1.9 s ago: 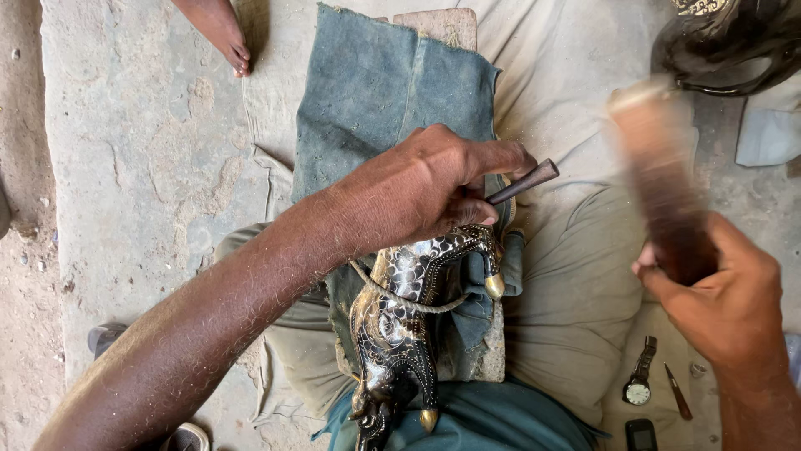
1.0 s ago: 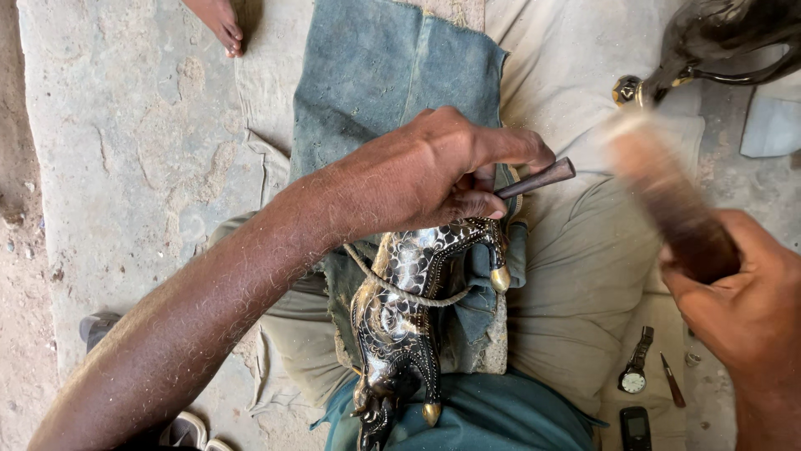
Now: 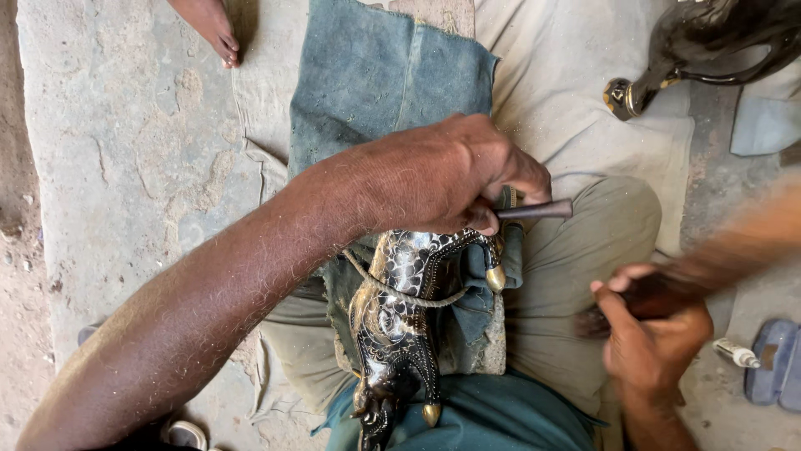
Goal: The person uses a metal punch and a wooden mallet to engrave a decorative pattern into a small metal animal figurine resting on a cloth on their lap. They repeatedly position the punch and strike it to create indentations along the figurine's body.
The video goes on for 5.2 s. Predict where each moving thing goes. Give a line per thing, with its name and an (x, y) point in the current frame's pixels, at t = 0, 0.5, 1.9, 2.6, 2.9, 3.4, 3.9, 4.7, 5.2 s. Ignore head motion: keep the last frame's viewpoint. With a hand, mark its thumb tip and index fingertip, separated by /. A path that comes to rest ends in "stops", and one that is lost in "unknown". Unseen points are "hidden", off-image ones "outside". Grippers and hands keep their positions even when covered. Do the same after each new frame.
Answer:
metal punch: (526, 213) (508, 161) (440, 175) (450, 177) (456, 179) (461, 192) (481, 189) (495, 193) (500, 197)
wooden mallet stick: (713, 263) (720, 277) (775, 242) (545, 86) (653, 88) (546, 156) (559, 139) outside (688, 215)
left hand: (494, 234)/(541, 203) (489, 199)/(511, 134) (461, 205)/(434, 166) (457, 215)/(446, 157) (462, 219)/(453, 155) (469, 225)/(469, 172) (472, 227)/(487, 171) (479, 223)/(500, 166) (483, 227)/(507, 174)
right hand: (601, 288)/(621, 282) (680, 272)/(725, 253) (707, 256)/(739, 197) (670, 180)/(653, 119) (687, 203)/(656, 146) (645, 205)/(624, 143) (638, 210)/(641, 151) (721, 274)/(731, 276) (732, 295)/(739, 287)

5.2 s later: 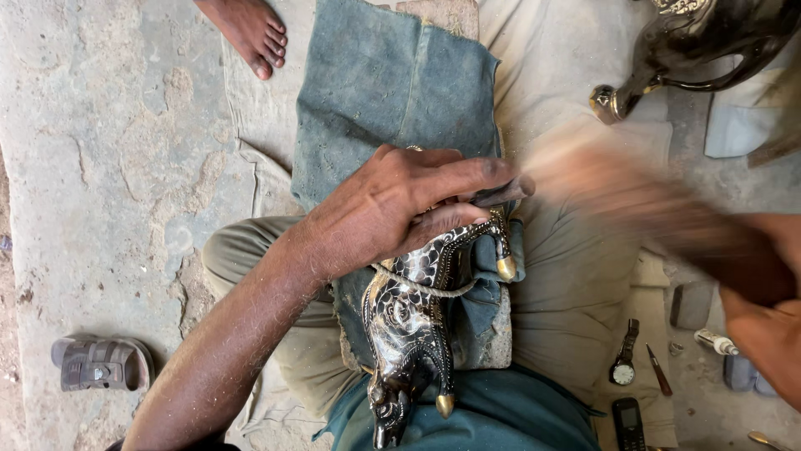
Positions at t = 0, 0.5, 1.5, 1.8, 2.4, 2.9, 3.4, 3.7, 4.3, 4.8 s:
metal punch: (501, 194) (423, 162) (461, 182) (463, 185) (463, 183) (474, 180) (477, 191) (485, 187) (498, 192) (490, 198)
wooden mallet stick: (663, 215) (607, 91) (768, 142) (735, 119) (647, 106) (723, 124) (594, 168) (601, 154) (647, 142) (552, 174)
left hand: (485, 223)/(506, 172) (450, 192)/(416, 182) (469, 218)/(460, 162) (468, 217)/(463, 167) (468, 215)/(457, 162) (471, 216)/(470, 162) (480, 220)/(485, 162) (482, 221)/(493, 168) (485, 222)/(500, 171) (485, 225)/(498, 184)
right hand: (707, 289)/(712, 282) (701, 167)/(708, 145) (684, 214)/(706, 176) (678, 236)/(693, 189) (666, 200)/(662, 151) (679, 235)/(671, 186) (671, 241)/(669, 205) (643, 232)/(653, 199) (648, 229)/(671, 189) (647, 244)/(639, 201)

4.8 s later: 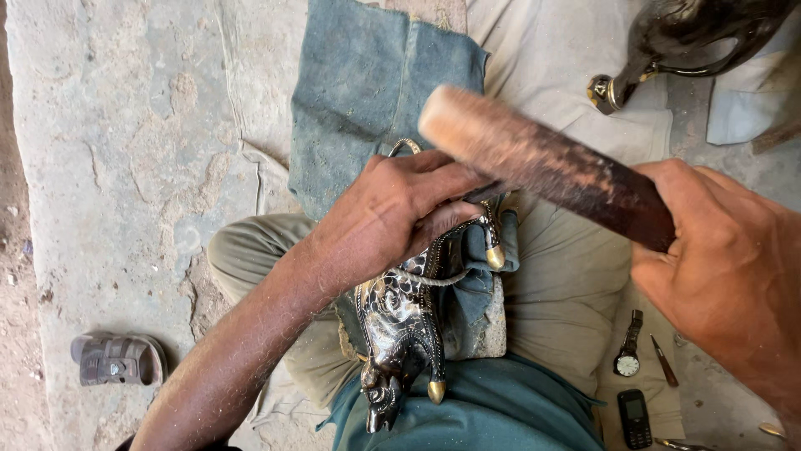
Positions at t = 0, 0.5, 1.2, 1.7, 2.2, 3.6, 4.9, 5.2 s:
metal punch: (486, 192) (465, 174) (376, 302) hidden hidden (362, 219) (455, 135) (450, 137)
wooden mallet stick: (551, 167) (777, 146) (630, 257) (604, 290) (601, 289) (609, 282) (784, 2) (680, 30)
left hand: (481, 219)/(493, 177) (470, 202)/(468, 158) (421, 320)/(410, 291) outside/(482, 450) unknown
right hand: (648, 236)/(640, 192) (693, 203)/(698, 171) (593, 311)/(604, 280) (558, 317)/(572, 309) (554, 310)/(569, 304) (572, 319)/(582, 314) (796, 140)/outside (793, 121)/outside

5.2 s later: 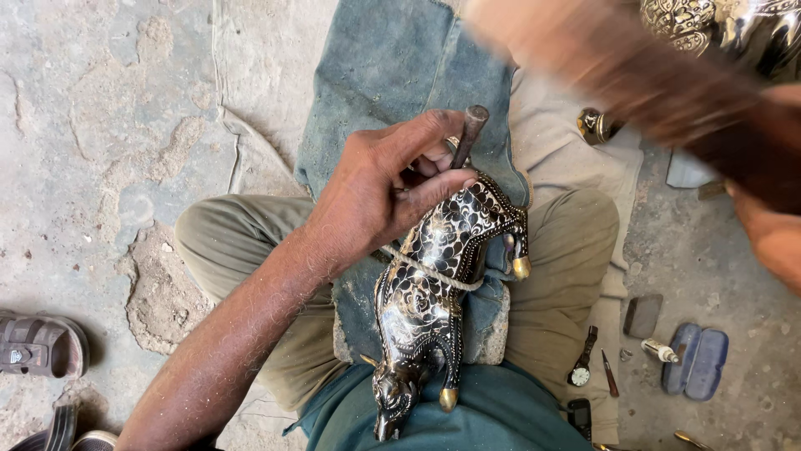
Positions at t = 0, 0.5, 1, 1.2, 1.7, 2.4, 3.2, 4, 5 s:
wooden mallet stick: (651, 81) (796, 186) (760, 70) outside (657, 90) (643, 93) (781, 72) (650, 120) (634, 100)
left hand: (471, 184)/(470, 123) (471, 178)/(470, 117) (473, 176)/(472, 116) (472, 177)/(474, 114) (470, 172)/(471, 114) (471, 171)/(466, 113) (470, 173)/(469, 114) (468, 171)/(463, 119) (466, 182)/(454, 135)
right hand: (726, 175)/(744, 138) (731, 159)/(737, 129) (728, 164)/(726, 127) (733, 166)/(730, 127) (752, 196)/(738, 135) (723, 195)/(719, 129) (739, 137)/(737, 111) (751, 123)/(754, 95) (745, 192)/(724, 145)

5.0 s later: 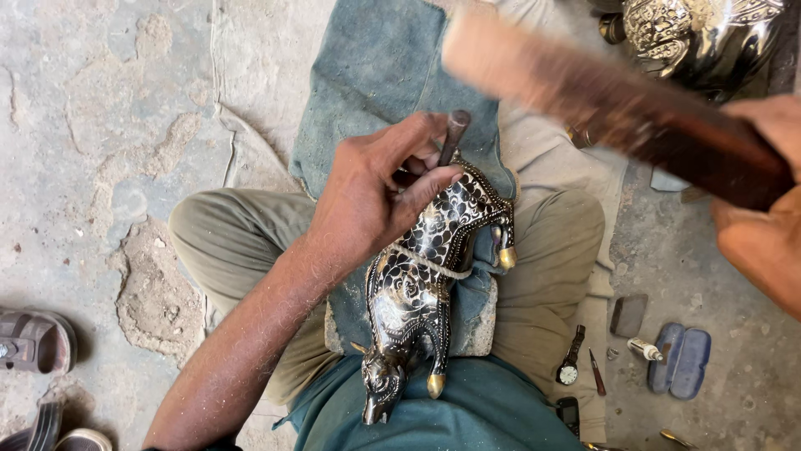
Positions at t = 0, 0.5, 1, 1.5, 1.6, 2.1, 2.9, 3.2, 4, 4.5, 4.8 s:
metal punch: (451, 143) (323, 142) (427, 157) (426, 170) (424, 164) (421, 171) (420, 170) (417, 157) (418, 157) (417, 149) (414, 148)
wooden mallet stick: (619, 106) (701, 102) (741, 163) (599, 141) (594, 143) (551, 150) (541, 122) (773, 62) (527, 91) (749, 55) (708, 50)
left hand: (457, 181)/(447, 135) (368, 171)/(341, 152) (446, 185)/(425, 155) (446, 188)/(419, 155) (446, 184)/(418, 151) (443, 185)/(416, 164) (442, 180)/(418, 156) (441, 175)/(421, 146) (441, 173)/(421, 147) (439, 168)/(421, 144) (441, 164)/(414, 157)
right hand: (724, 195)/(704, 150) (650, 206)/(668, 172) (656, 240)/(676, 222) (765, 232)/(734, 151) (758, 215)/(723, 127) (720, 206)/(684, 118) (722, 159)/(682, 101) (732, 159)/(705, 99) (709, 175)/(665, 86) (718, 97)/(723, 25) (690, 121)/(688, 50)

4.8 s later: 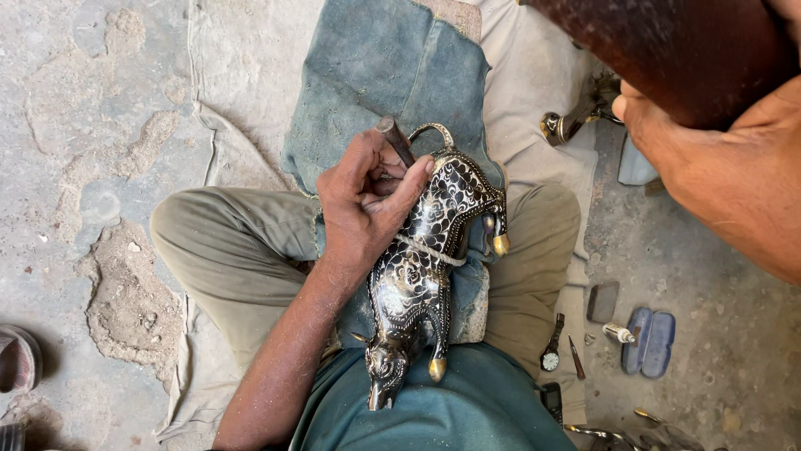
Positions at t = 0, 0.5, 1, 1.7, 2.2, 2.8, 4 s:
wooden mallet stick: (670, 50) (501, 106) (606, 50) (545, 62) (662, 53) (513, 73) (710, 165)
left hand: (427, 160)/(401, 153) (426, 164)/(397, 165) (431, 164)/(407, 135) (431, 163)/(409, 132) (429, 160)/(405, 149) (430, 164)/(407, 145) (430, 171)/(404, 131)
right hand: (656, 114)/(652, 50) (647, 132)/(622, 73) (654, 132)/(624, 73) (663, 132)/(628, 71) (679, 144)/(648, 86) (662, 147)/(647, 99) (626, 193)/(649, 174)

